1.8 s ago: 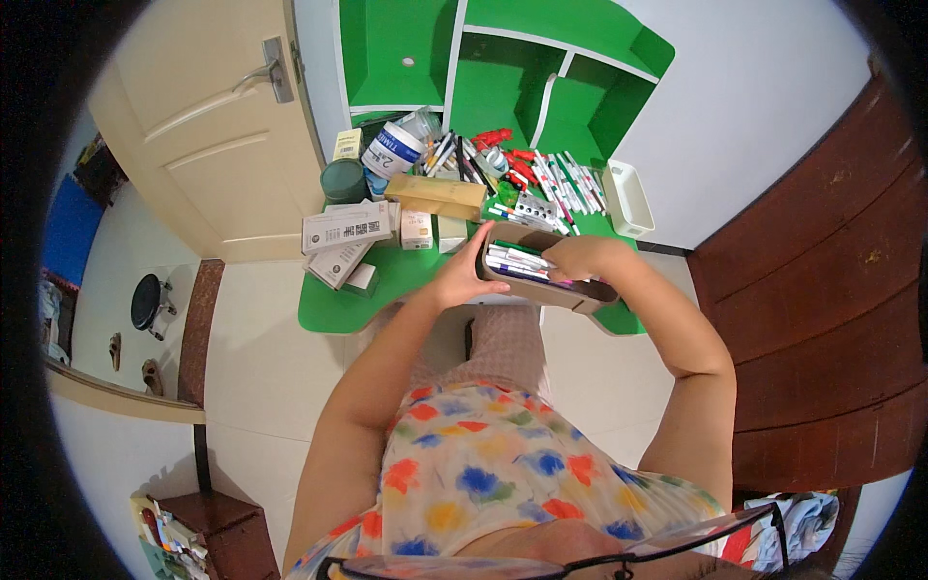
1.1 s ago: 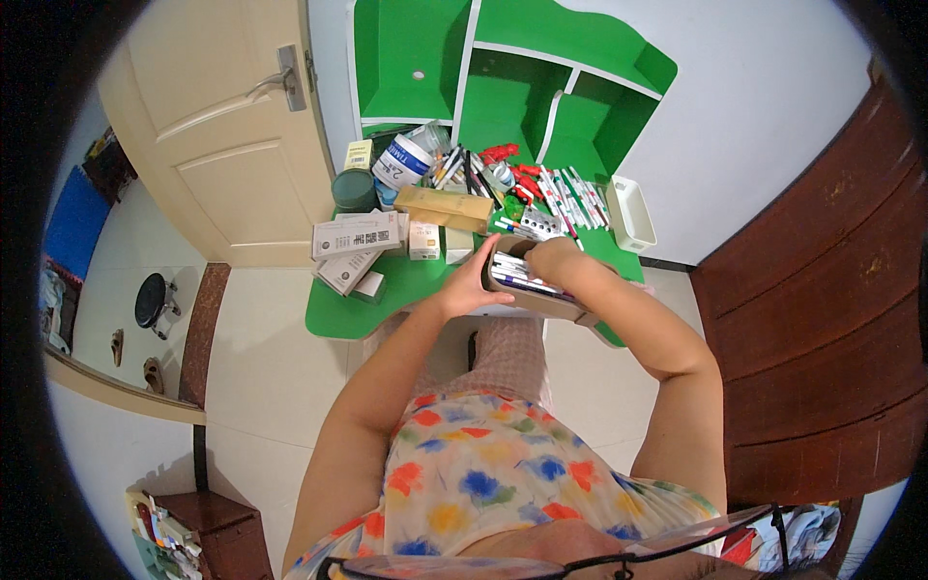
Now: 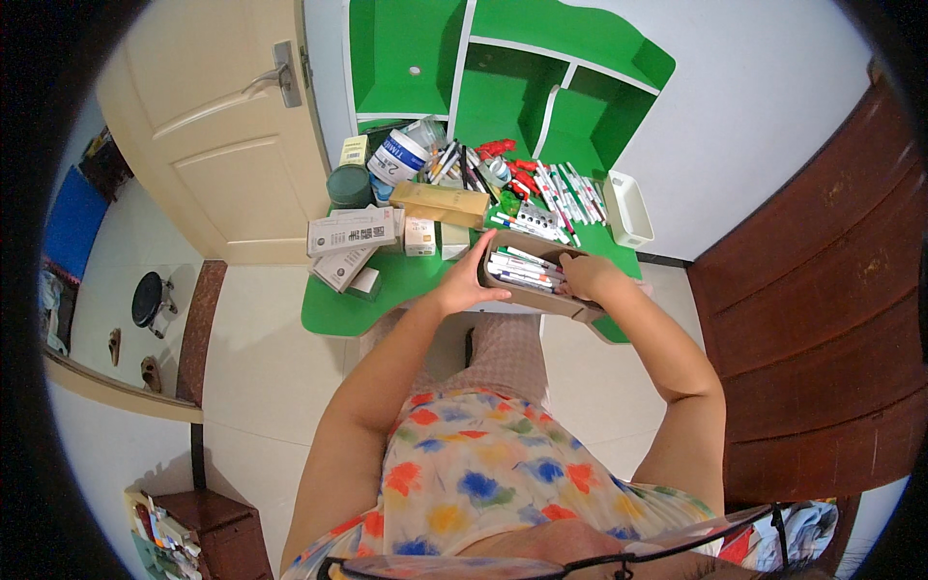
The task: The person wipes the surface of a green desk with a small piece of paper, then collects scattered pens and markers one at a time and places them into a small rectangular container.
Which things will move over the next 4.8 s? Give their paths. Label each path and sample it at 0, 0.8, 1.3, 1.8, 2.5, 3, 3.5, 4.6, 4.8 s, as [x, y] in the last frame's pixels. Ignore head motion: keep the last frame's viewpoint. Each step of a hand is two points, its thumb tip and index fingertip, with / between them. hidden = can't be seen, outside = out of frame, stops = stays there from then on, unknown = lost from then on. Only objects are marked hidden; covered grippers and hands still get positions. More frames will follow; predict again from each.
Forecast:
bunch of white markers with red bands: [552, 200] [552, 200] [549, 194] [555, 204] [563, 263] [527, 271] [527, 272] hidden hidden
right hand: [561, 291]/[571, 268] [564, 213]/[574, 209] [542, 211]/[559, 200] [557, 204]/[561, 202] [567, 275]/[567, 268] [544, 291]/[545, 281] [546, 292]/[548, 284] [572, 240]/[578, 237] [551, 265]/[558, 254]

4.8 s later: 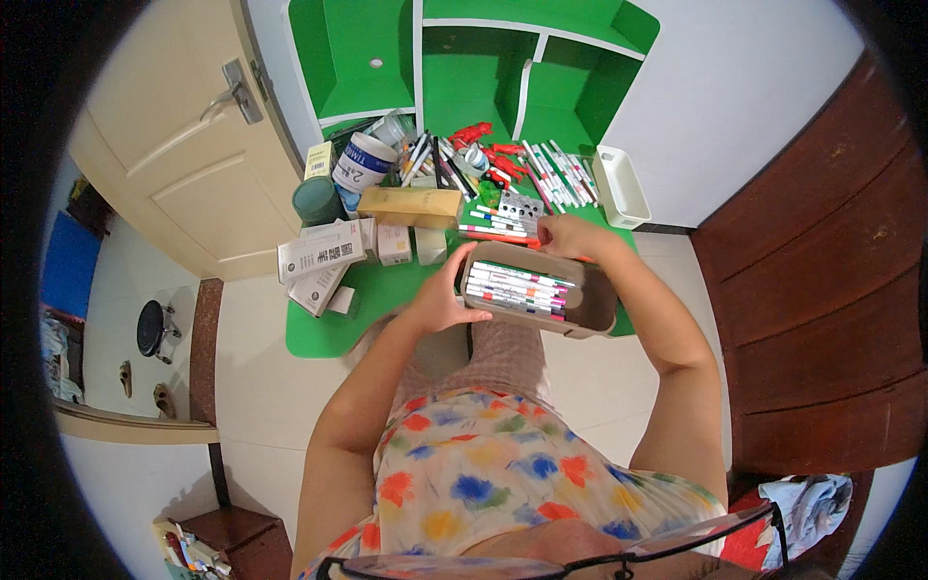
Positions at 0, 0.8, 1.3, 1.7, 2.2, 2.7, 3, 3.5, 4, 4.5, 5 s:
beige rectangular container: [538, 290] [511, 310] [511, 307] [511, 305] [510, 306] [508, 309] [511, 307] [542, 366] [531, 356] [532, 340] [528, 276]
bunch of orange and white markers: [506, 236] [518, 237] [515, 241] [510, 243] [563, 270] [548, 268] [567, 250] [507, 238] [556, 236] [576, 259] [574, 262]
white marker with orange band: hidden hidden hidden hidden hidden hidden hidden hidden [496, 371] [515, 363] [535, 355]
left hand: [489, 316]/[474, 244] [458, 345]/[442, 265] [459, 341]/[441, 264] [459, 340]/[441, 262] [460, 340]/[443, 263] [458, 340]/[442, 263] [460, 337]/[443, 262] [514, 359]/[505, 312] [477, 341]/[489, 315] [478, 319]/[475, 327] [460, 254]/[466, 269]
right hand: [539, 256]/[546, 242] [550, 264]/[555, 232] [530, 255]/[530, 241] [523, 260]/[529, 244] [577, 280]/[578, 266] [549, 275]/[550, 263] [556, 260]/[558, 246] [495, 247]/[506, 232] [537, 232]/[547, 223] [550, 240]/[554, 230] [555, 253]/[561, 244]

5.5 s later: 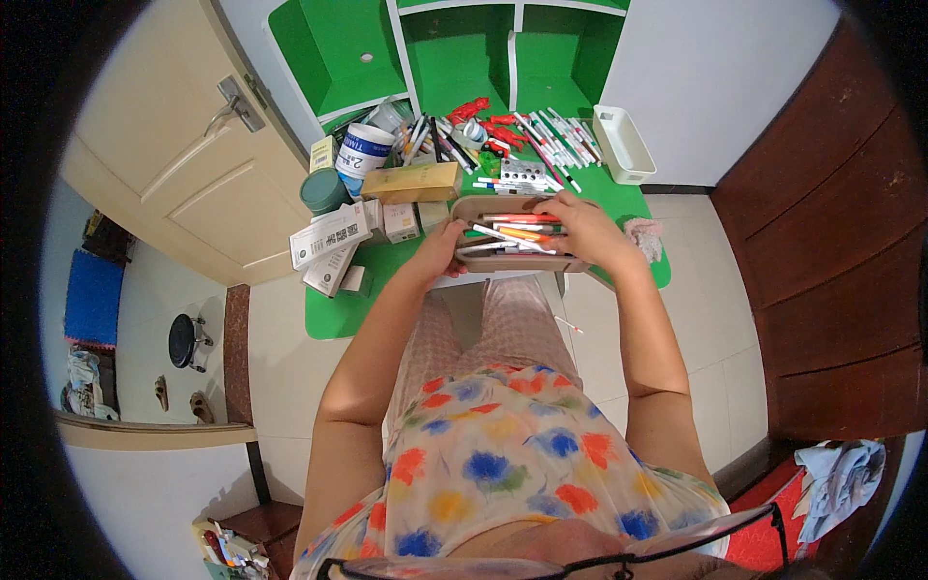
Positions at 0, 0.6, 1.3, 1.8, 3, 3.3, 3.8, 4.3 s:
beige rectangular container: [525, 235] [524, 235] [526, 225] [512, 219] [526, 236] [531, 251] [508, 270] [502, 265]
bunch of orange and white markers: [528, 232] [522, 229] [532, 215] [501, 217] [508, 229] [510, 244] [489, 261] [482, 259]
left hand: [462, 222]/[469, 231] [467, 244]/[450, 207] [472, 244]/[450, 211] [486, 263]/[447, 218] [492, 273]/[466, 207] [485, 294]/[453, 218] [466, 315]/[447, 240] [460, 314]/[438, 240]
right hand: [550, 244]/[540, 213] [563, 246]/[558, 237] [613, 190]/[588, 182] [589, 162]/[577, 161] [585, 229]/[584, 221] [594, 224]/[595, 221] [544, 224]/[544, 210] [522, 219]/[524, 209]

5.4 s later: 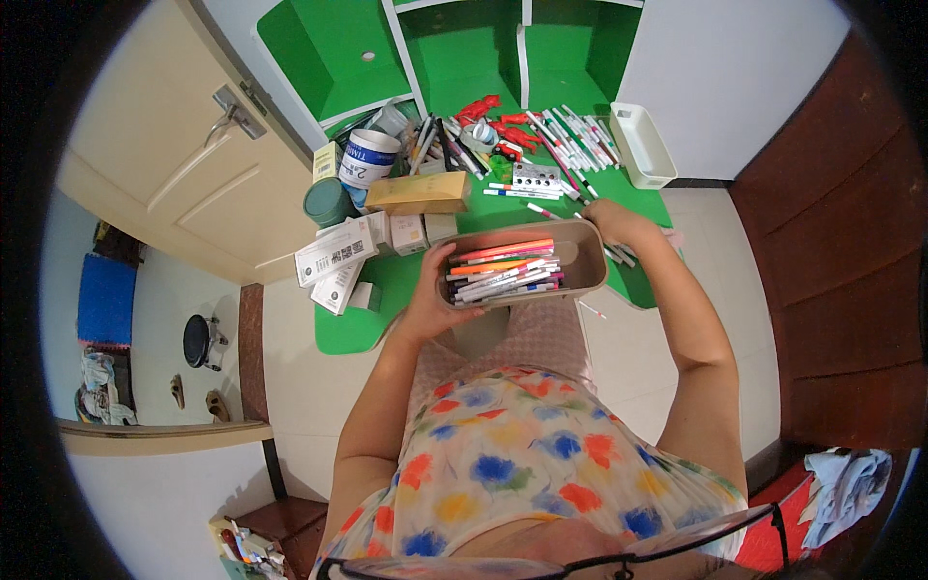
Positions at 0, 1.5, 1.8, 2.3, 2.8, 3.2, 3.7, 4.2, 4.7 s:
beige rectangular container: [522, 264] [540, 248] [542, 247] [541, 242] [548, 247] stops
bunch of white markers with pink and green bands: [587, 233] [509, 253] [513, 248] [516, 246] hidden hidden hidden hidden hidden
bunch of white markers with blue and orange bands: [522, 191] [522, 191] [522, 191] [522, 191] [522, 191] [522, 191] [522, 191] [537, 201] [566, 193]
pill blister pack: [536, 177] [536, 177] [536, 177] [536, 177] [536, 177] [527, 175] [512, 146] [499, 162] [499, 162]
left hand: [480, 315]/[455, 247] [506, 292]/[476, 221] [507, 290]/[471, 218] [502, 286]/[472, 224] [503, 296]/[481, 232] stops
right hand: [587, 233]/[583, 224] [529, 297]/[520, 250] [552, 285]/[532, 256] [548, 267]/[537, 249] [597, 179]/[605, 177] [535, 195]/[529, 169] [526, 153]/[530, 141] [546, 213]/[553, 199] [578, 204]/[581, 191]

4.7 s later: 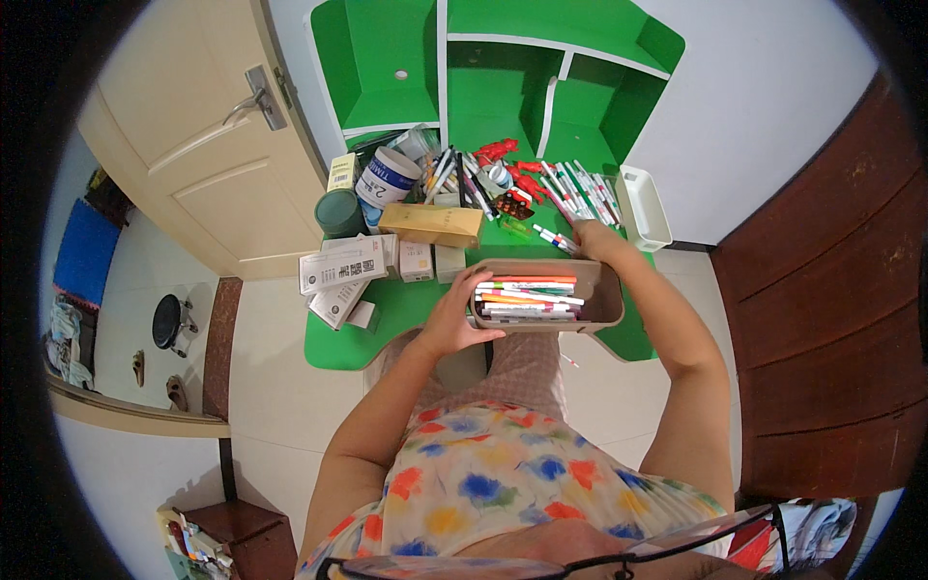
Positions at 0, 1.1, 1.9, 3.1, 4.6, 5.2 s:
bunch of white markers with blue and orange bands: [568, 245] [556, 240] [515, 296] [529, 299] hidden hidden
left hand: [500, 336]/[489, 273] [501, 332]/[487, 266] [503, 332]/[487, 262] [508, 328]/[488, 253] [516, 315]/[498, 245] [516, 315]/[500, 244]
right hand: [575, 257]/[580, 244] [582, 260]/[574, 242] [543, 306]/[521, 287] [591, 279]/[591, 275] [559, 225]/[580, 225] [570, 242]/[587, 232]

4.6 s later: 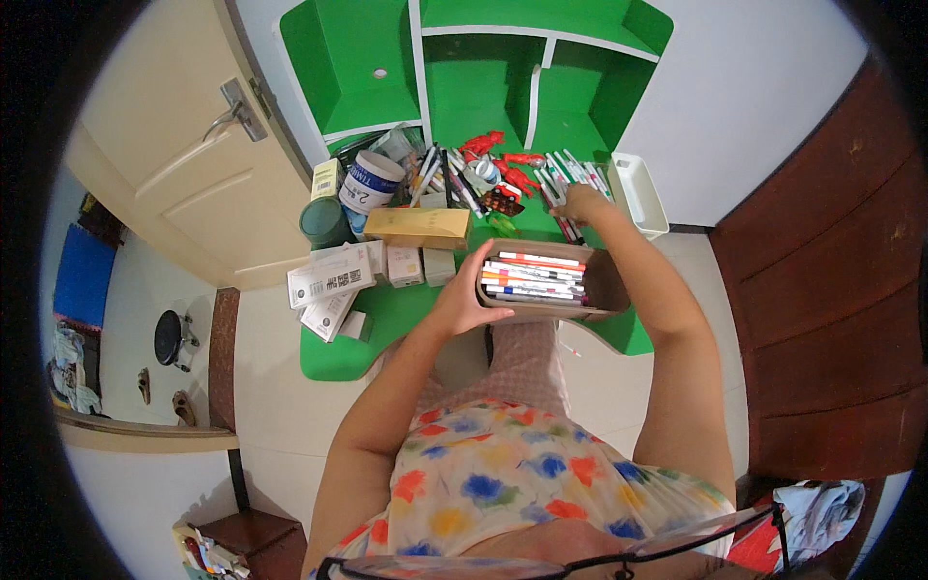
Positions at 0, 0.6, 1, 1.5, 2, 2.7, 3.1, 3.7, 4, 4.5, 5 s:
bunch of pink and white pens: [561, 212] [566, 216] [574, 213] [577, 206] [534, 266] [528, 266] [528, 265] [534, 263] [535, 263] hidden hidden
right hand: [550, 217]/[572, 216] [563, 234]/[580, 222] [581, 233]/[588, 219] [597, 214]/[600, 210] [562, 275]/[560, 273] [527, 268]/[527, 251] [520, 266]/[528, 259] [566, 211]/[580, 202] [563, 226]/[581, 221] [583, 235]/[595, 233] [579, 231]/[594, 226]

